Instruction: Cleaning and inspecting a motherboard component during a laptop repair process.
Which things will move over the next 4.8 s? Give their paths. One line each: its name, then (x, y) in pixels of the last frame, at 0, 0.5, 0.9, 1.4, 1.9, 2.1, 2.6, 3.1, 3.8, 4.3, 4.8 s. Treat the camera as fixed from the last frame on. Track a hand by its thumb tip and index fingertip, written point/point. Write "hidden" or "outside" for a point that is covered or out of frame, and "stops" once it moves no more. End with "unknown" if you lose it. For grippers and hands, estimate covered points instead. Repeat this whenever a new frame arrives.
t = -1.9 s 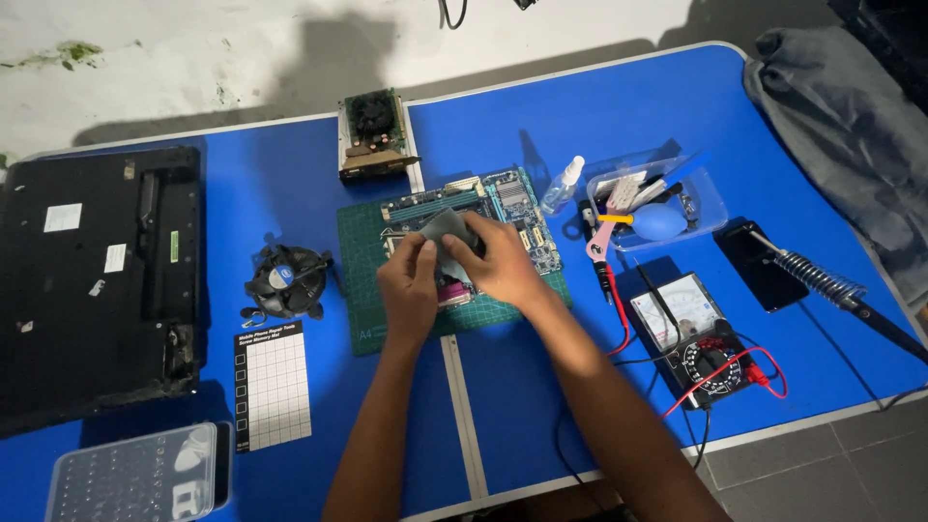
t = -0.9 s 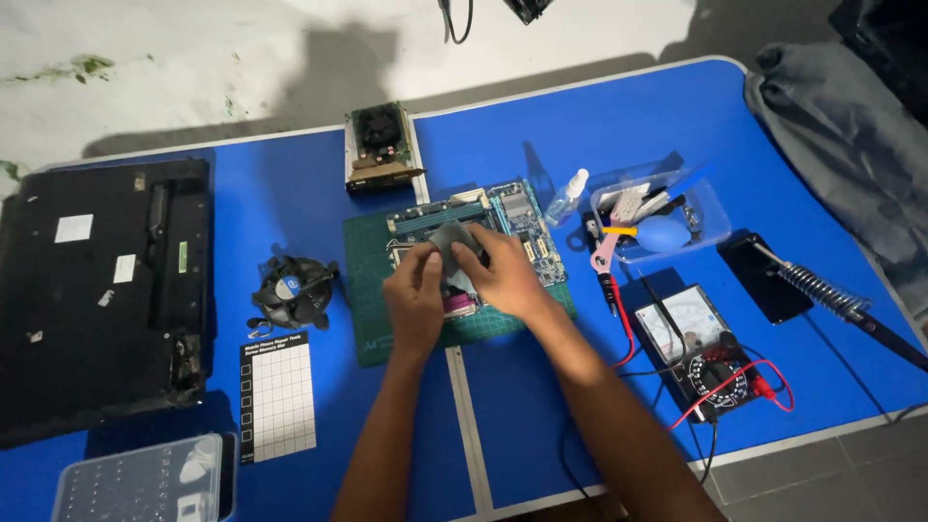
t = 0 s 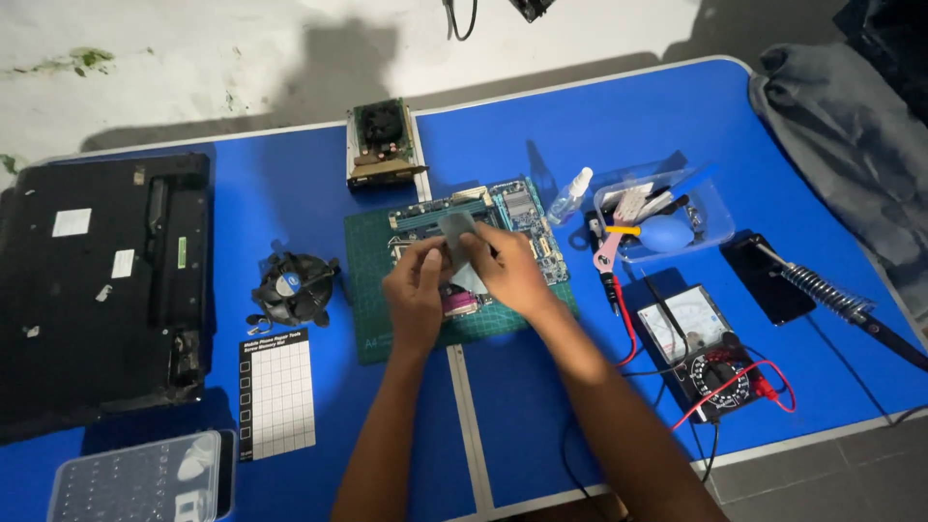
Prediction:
gray-blue cleaning cloth: (461, 246) (467, 254) (467, 252) (460, 247) (495, 229) (479, 234) (470, 246) (477, 246) (505, 220) (490, 228) (485, 229)
square CPU chip: (444, 261) (444, 256) (444, 254) (444, 250) (444, 247) (442, 245) (451, 262) (460, 251) (441, 237) (451, 241) (455, 241)
left hand: (436, 250)/(448, 241) (433, 247)/(445, 237) (441, 253)/(446, 236) (441, 251)/(439, 223) (434, 245)/(435, 224) (434, 247)/(433, 226) (450, 259)/(450, 230) (452, 259)/(452, 226) (434, 249)/(428, 220) (443, 253)/(441, 223) (445, 254)/(444, 224)
right hand: (464, 241)/(460, 255) (468, 242)/(461, 236) (463, 240)/(461, 250) (442, 254)/(463, 265) (519, 211)/(513, 218) (494, 222)/(488, 227) (457, 257)/(461, 240) (478, 228)/(472, 239) (521, 213)/(515, 192) (492, 219)/(492, 209) (500, 243)/(488, 208)

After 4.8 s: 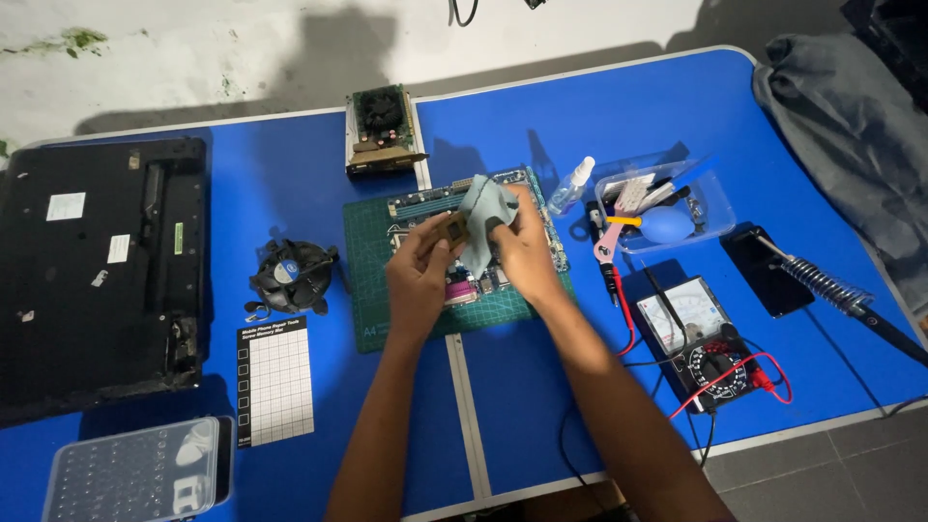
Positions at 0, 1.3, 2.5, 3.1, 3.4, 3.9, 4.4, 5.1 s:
right hand: (501, 232)/(489, 196) (484, 226)/(481, 202) stops

